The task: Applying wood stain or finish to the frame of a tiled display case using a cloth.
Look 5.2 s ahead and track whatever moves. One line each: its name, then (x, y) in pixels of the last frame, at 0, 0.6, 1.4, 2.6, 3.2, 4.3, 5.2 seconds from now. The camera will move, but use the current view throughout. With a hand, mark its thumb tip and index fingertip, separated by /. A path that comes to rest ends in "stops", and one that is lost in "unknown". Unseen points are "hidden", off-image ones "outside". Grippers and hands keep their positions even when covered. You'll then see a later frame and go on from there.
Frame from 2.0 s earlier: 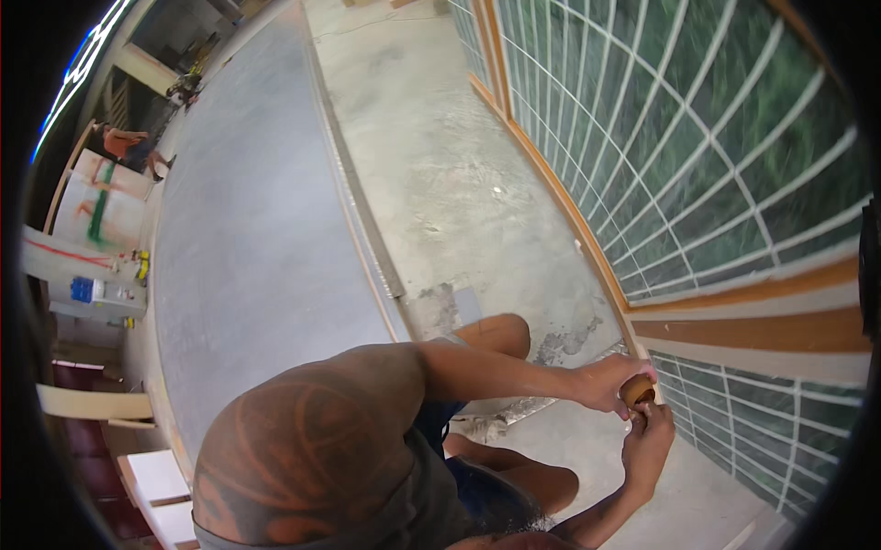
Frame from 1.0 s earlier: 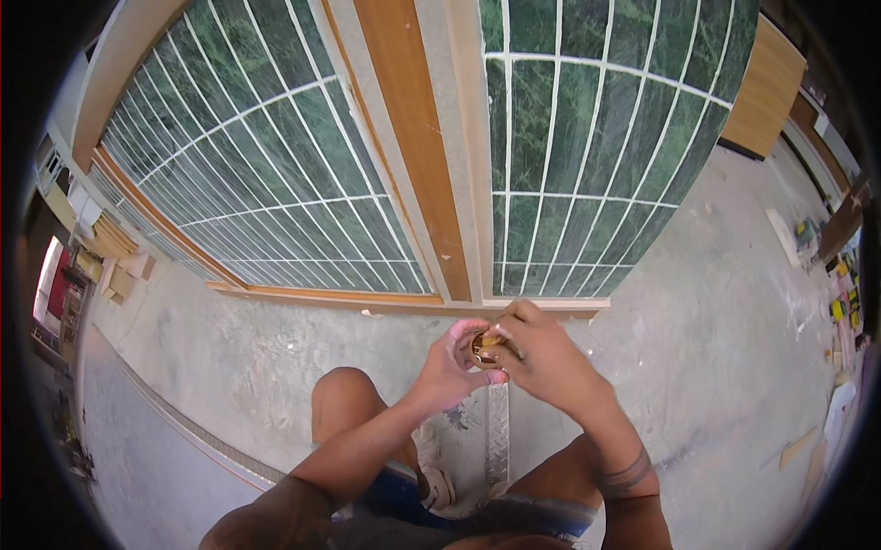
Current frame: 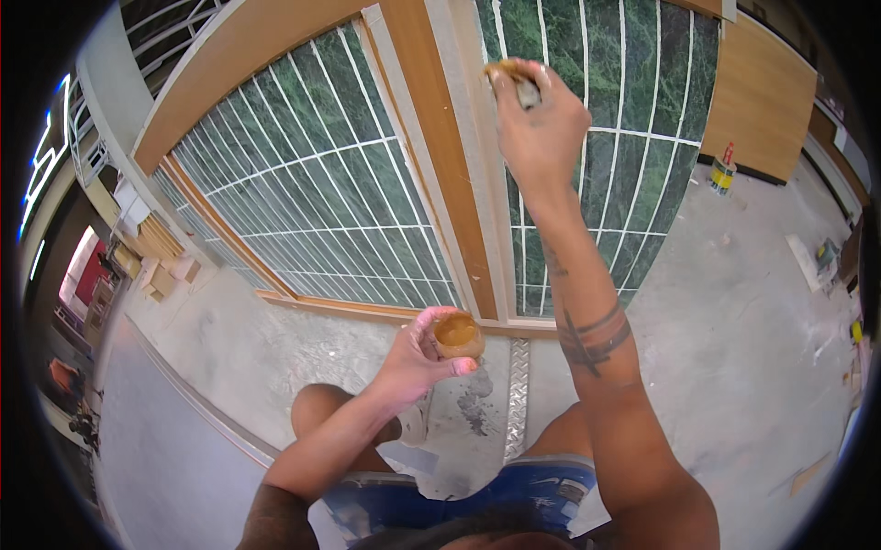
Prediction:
small plastic cup of wood stain: (457, 337) (426, 324) (400, 321) (391, 318) (407, 309) (390, 317) (398, 326)
stain-soaked cloth: (515, 78) (472, 61) (462, 13) (465, 27) (497, 199) (495, 221) (509, 322)
left hand: (476, 366)/(464, 316) (442, 343)/(431, 304) (411, 339)/(404, 300) (397, 340)/(396, 296) (414, 332)/(409, 288) (391, 344)/(379, 285) (402, 365)/(388, 291)
right hand: (502, 78)/(505, 69) (472, 64)/(475, 59) (461, 16)/(465, 13) (464, 45)/(468, 38) (492, 202)/(494, 193) (494, 237)/(496, 227) (508, 325)/(509, 320)

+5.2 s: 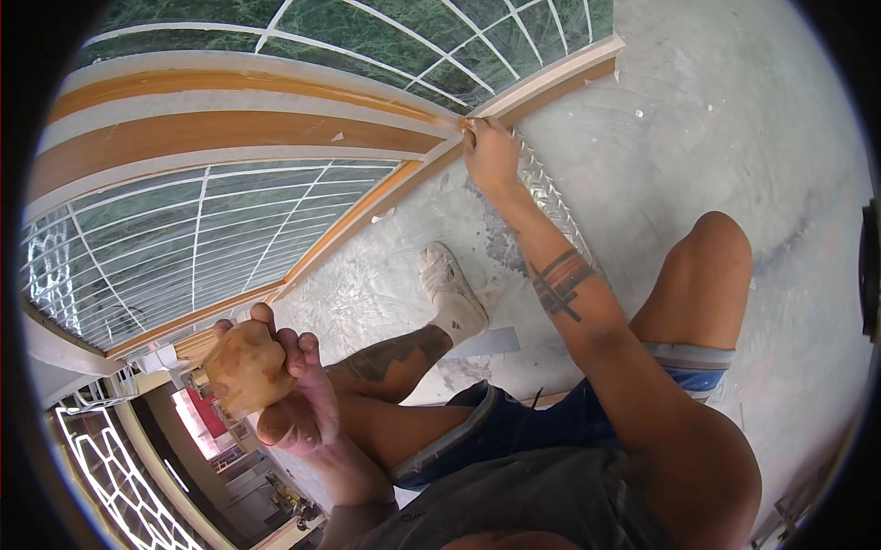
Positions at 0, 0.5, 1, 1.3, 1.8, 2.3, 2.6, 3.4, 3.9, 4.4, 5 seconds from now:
small plastic cup of wood stain: (246, 367) (248, 385) (238, 351) (236, 349) (243, 347) (241, 333) (237, 341) (233, 367) (217, 399) (214, 404) (223, 399)
stain-soaked cloth: (468, 126) (533, 127) (540, 183) (541, 190) (549, 160) (569, 161) (564, 159) (538, 165) (456, 174) (473, 187) (496, 206)
left hand: (266, 450)/(221, 315) (277, 461)/(223, 338) (248, 421)/(239, 333) (248, 421)/(230, 340) (251, 395)/(220, 325) (241, 326)/(248, 278) (273, 311)/(282, 270) (390, 284)/(402, 263) (438, 275)/(451, 263) (447, 261)/(479, 253) (456, 268)/(482, 265)
right hand: (469, 131)/(468, 124) (530, 130)/(527, 122) (548, 180)/(547, 173) (549, 187)/(547, 179) (553, 158)/(552, 150) (574, 163)/(575, 155) (569, 162)/(571, 152) (537, 173)/(541, 156) (472, 177)/(465, 172) (482, 178)/(481, 182) (512, 197)/(505, 192)

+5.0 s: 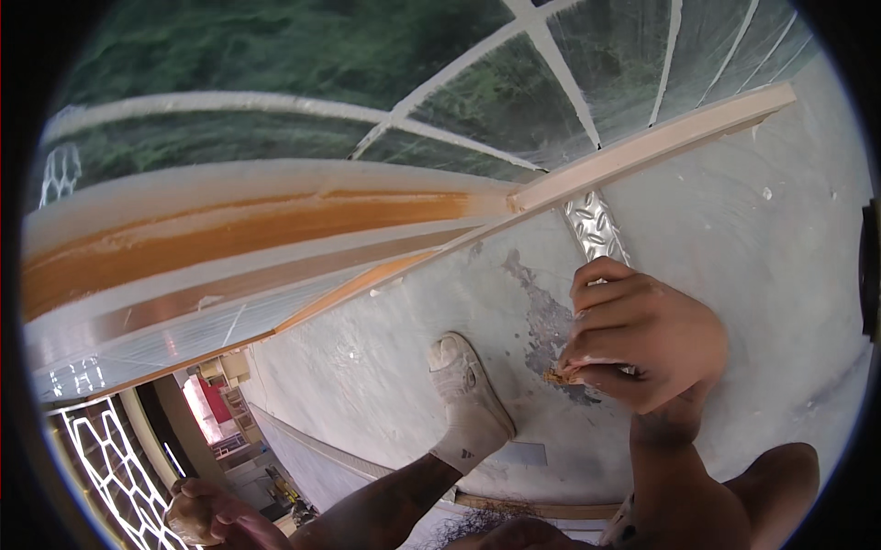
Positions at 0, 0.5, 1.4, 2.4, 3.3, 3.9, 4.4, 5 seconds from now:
small plastic cup of wood stain: (191, 517) (192, 507) (188, 535) outside hidden hidden outside (134, 527)
stain-soaked cloth: (557, 375) (582, 361) (518, 205) (508, 201) (530, 198) (503, 193) (160, 269) (403, 212)
left hand: (477, 371)/(512, 362) (492, 373)/(512, 361) (496, 404)/(512, 384) (486, 413)/(510, 390) (390, 507)/(414, 457) unknown
right hand: (587, 359)/(579, 355) (610, 364)/(600, 349) (521, 222)/(525, 202) (514, 217)/(513, 201) (523, 207)/(522, 190) (504, 199)/(506, 183) (114, 257)/(162, 200) unknown

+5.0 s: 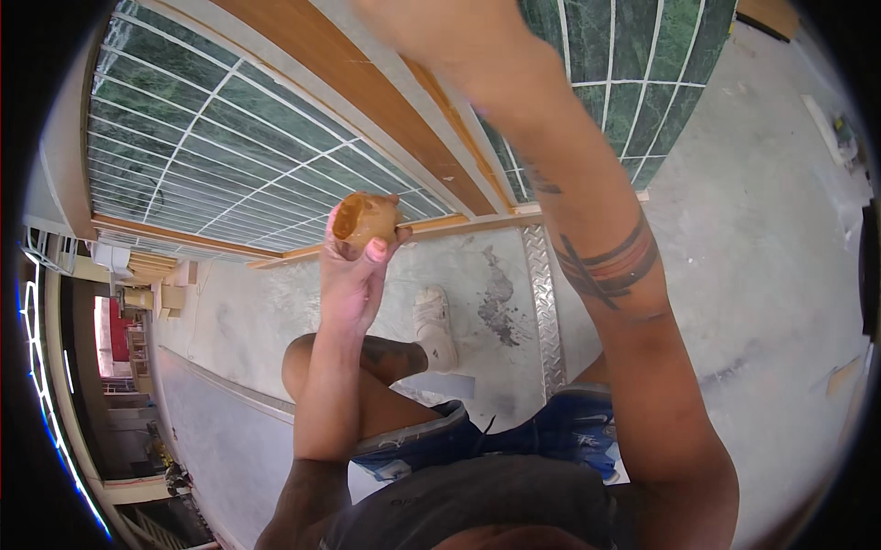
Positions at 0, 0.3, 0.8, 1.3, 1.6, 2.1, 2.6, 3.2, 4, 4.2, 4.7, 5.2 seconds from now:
small plastic cup of wood stain: (365, 223) (354, 254) (350, 272) (342, 278) (342, 281) (334, 246) (325, 214) (317, 224) (300, 230) (304, 225) (308, 224) (294, 239)
stain-soaked cloth: (498, 189) (507, 198) (517, 211) (517, 211) (515, 212) (484, 161) hidden hidden (420, 48) (427, 31) (418, 26) (409, 22)
left hand: (382, 245)/(369, 194) (361, 291)/(347, 216) (353, 315)/(329, 230) (346, 322)/(325, 240) (345, 324)/(324, 239) (346, 265)/(332, 213) (338, 223)/(323, 187) (330, 229)/(314, 203) (305, 241)/(297, 206) (311, 234)/(303, 203) (318, 233)/(306, 202) (292, 267)/(290, 216)
right hand: outside (435, 67)/(433, 57) (518, 216)/(519, 208) (516, 211)/(519, 206) (515, 205)/(515, 203) (490, 149)/(486, 145) unknown

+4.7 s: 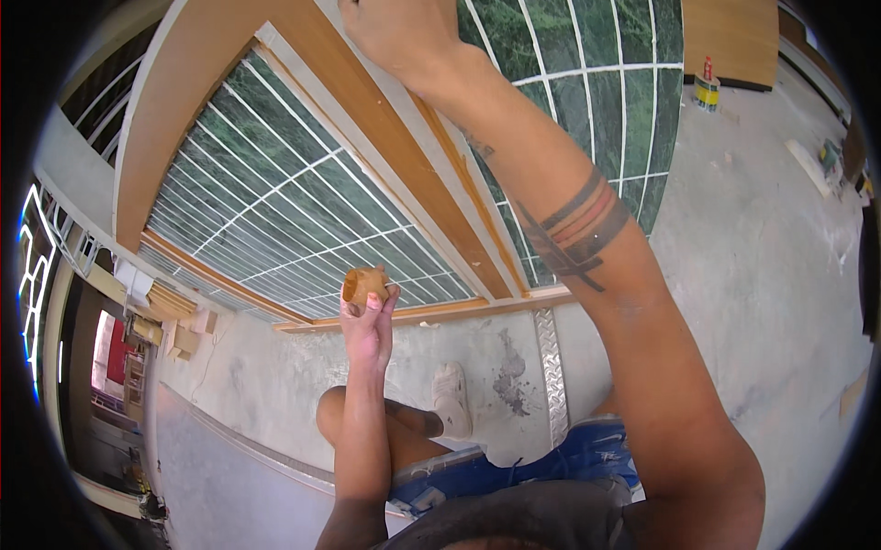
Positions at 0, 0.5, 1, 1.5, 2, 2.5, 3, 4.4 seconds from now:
small plastic cup of wood stain: (365, 287) (356, 295) (357, 297) (368, 293) (364, 297) (380, 295) (427, 293) (482, 306)
stain-soaked cloth: (463, 151) (457, 147) (507, 260) (532, 308) (528, 300) (497, 253) hidden (511, 303)
left hand: (375, 294)/(362, 271) (356, 313)/(351, 278) (361, 319)/(352, 282) (368, 311)/(363, 275) (364, 317)/(358, 281) (384, 309)/(378, 279) (448, 303)/(428, 272) (501, 331)/(483, 289)
right hand: outside (449, 152)/(447, 136) (500, 261)/(502, 250) (526, 306)/(529, 301) (524, 296)/(523, 294) (499, 238)/(495, 243) (468, 110)/(461, 106) (516, 305)/(504, 295)

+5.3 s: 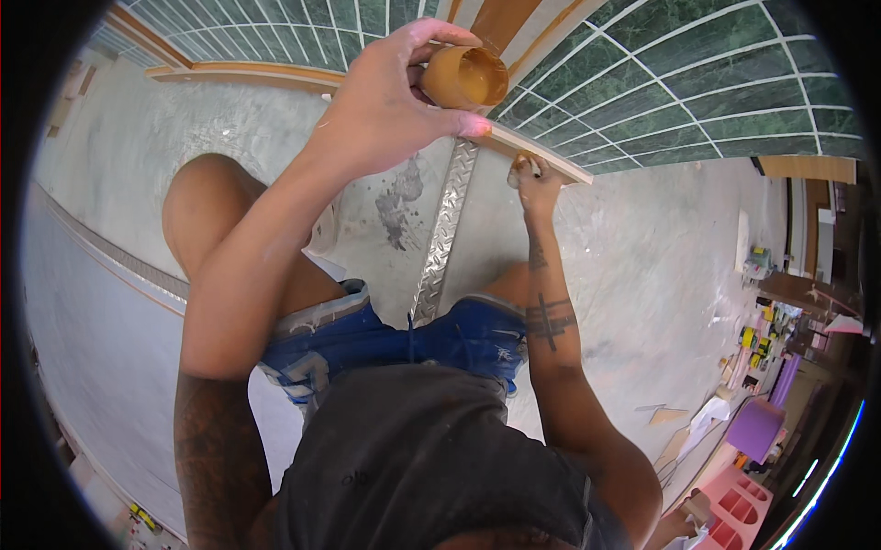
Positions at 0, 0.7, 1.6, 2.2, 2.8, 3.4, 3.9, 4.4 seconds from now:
small plastic cup of wood stain: (465, 78) (439, 72) (449, 72) (453, 70) (452, 74) (444, 77) (482, 119) (481, 131)
stain-soaked cloth: (520, 168) (490, 132) (508, 138) (548, 160) (486, 132) (615, 207) (559, 184) (515, 161)
left hand: (485, 131)/(480, 54) (463, 122)/(447, 36) (469, 126)/(457, 35) (476, 122)/(460, 34) (477, 133)/(462, 37) (470, 132)/(459, 42) (481, 164)/(498, 88) (480, 171)/(508, 111)
right hand: (521, 159)/(524, 156) (487, 141)/(488, 132) (503, 145)/(504, 137) (545, 170)/(547, 156) (484, 139)/(485, 130) (609, 207)/(608, 201) (568, 176)/(566, 165) (516, 187)/(515, 155)

